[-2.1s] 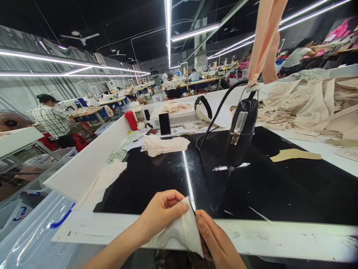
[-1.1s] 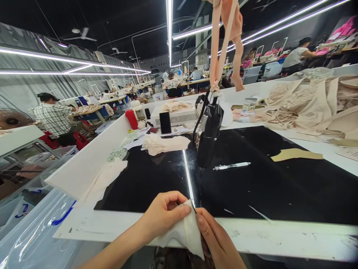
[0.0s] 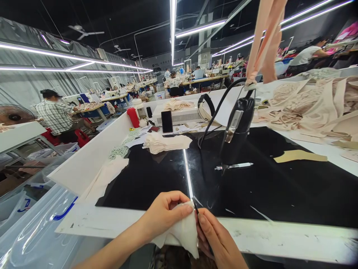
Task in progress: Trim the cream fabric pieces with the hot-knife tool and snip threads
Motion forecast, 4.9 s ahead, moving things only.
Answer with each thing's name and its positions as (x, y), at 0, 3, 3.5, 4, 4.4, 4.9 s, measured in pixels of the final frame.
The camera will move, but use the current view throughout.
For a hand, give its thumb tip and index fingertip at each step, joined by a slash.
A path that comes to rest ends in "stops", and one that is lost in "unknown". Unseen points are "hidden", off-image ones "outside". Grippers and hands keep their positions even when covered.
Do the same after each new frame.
cream fabric piece: (182, 231) (184, 200) (168, 193) (156, 175) (153, 155) (166, 136)
teal thread snips: (197, 214) (249, 178) (249, 178) (249, 178) hidden hidden
left hand: (202, 206)/(190, 214) (177, 188)/(175, 192) (173, 184)/(168, 191) (153, 166)/(151, 171) (155, 152)/(151, 157) (157, 128)/(156, 130)
right hand: (198, 211)/(197, 234) (187, 184)/(186, 192) (167, 178)/(170, 172) (156, 176)/(163, 180) (170, 161)/(174, 160) (184, 132)/(186, 131)

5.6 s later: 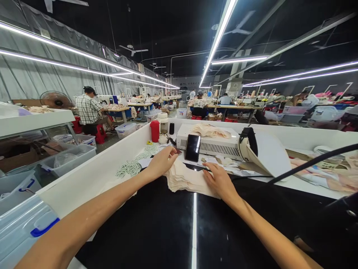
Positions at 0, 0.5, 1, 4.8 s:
left hand: (176, 156)/(177, 156) (187, 173)/(188, 169) (140, 174)/(138, 169) unknown
right hand: (199, 171)/(201, 164) (195, 179)/(195, 173) (199, 195)/(194, 186) unknown

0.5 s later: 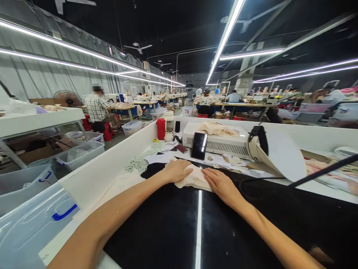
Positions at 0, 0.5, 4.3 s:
left hand: (193, 170)/(194, 167) (147, 170)/(145, 165) unknown
right hand: (201, 177)/(201, 171) (205, 192)/(200, 183) unknown

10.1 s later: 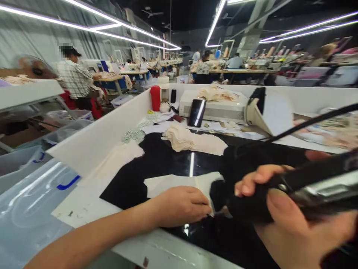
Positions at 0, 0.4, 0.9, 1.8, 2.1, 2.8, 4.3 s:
cream fabric piece: (182, 186) (181, 187) (181, 187) (182, 188) (181, 187) (182, 191) (175, 200)
black hot-knife tool: hidden (331, 191) (329, 189) (328, 184) (323, 183) (337, 196) outside
left hand: (210, 216)/(210, 215) (208, 216)/(210, 218) (207, 216)/(207, 217) (208, 216)/(211, 221) (208, 216)/(210, 218) (208, 222)/(207, 222) (218, 224)/(217, 213)

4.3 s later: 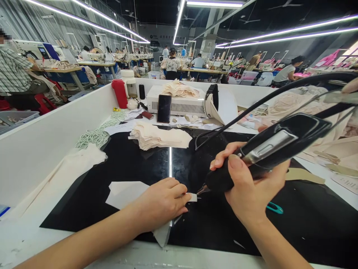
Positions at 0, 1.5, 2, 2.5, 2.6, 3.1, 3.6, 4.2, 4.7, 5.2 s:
cream fabric piece: (148, 200) (152, 198) (155, 199) (156, 199) (155, 199) (155, 199) (155, 199) (154, 200) (155, 191) (154, 188)
black hot-knife tool: (266, 151) (276, 159) (261, 149) (268, 152) (265, 152) (264, 151) (263, 157) (274, 161) (268, 165) (266, 168)
left hand: (187, 210)/(187, 200) (179, 206)/(181, 201) (183, 207)/(184, 202) (183, 207)/(185, 203) (183, 206)/(184, 202) (182, 205)/(184, 204) (183, 206)/(184, 204) (181, 205)/(186, 199) (160, 200)/(175, 201) (177, 205)/(175, 201)
right hand: (224, 151)/(254, 143) (228, 159)/(263, 139) (218, 150)/(249, 140) (223, 151)/(249, 145) (223, 153)/(254, 143) (221, 153)/(254, 137) (218, 160)/(252, 136) (223, 162)/(267, 134) (217, 166)/(267, 142) (213, 167)/(262, 144)

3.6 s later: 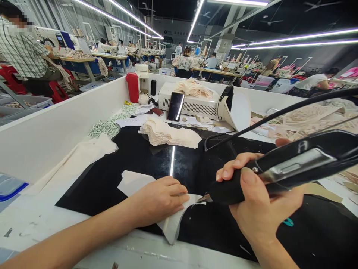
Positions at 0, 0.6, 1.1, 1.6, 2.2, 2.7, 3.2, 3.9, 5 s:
cream fabric piece: (158, 194) (158, 195) (159, 187) (158, 184) (158, 187) stops
black hot-knife tool: (285, 167) (297, 171) (290, 176) (288, 178) (279, 168) (267, 161) (253, 157) (242, 159) (250, 149)
left hand: (186, 205)/(188, 203) (184, 204)/(190, 199) (164, 196)/(178, 199) (180, 203)/(178, 199) (188, 229)/(184, 199) (192, 235)/(190, 203) (189, 235)/(190, 204) (179, 217)/(180, 199) (151, 200)/(169, 200)
right hand: (232, 164)/(274, 143) (237, 167)/(292, 143) (231, 170)/(292, 151) (227, 171)/(286, 153) (226, 162)/(276, 152) (219, 157)/(257, 156) (207, 152)/(240, 153) (199, 155)/(233, 149) (198, 152)/(239, 142)

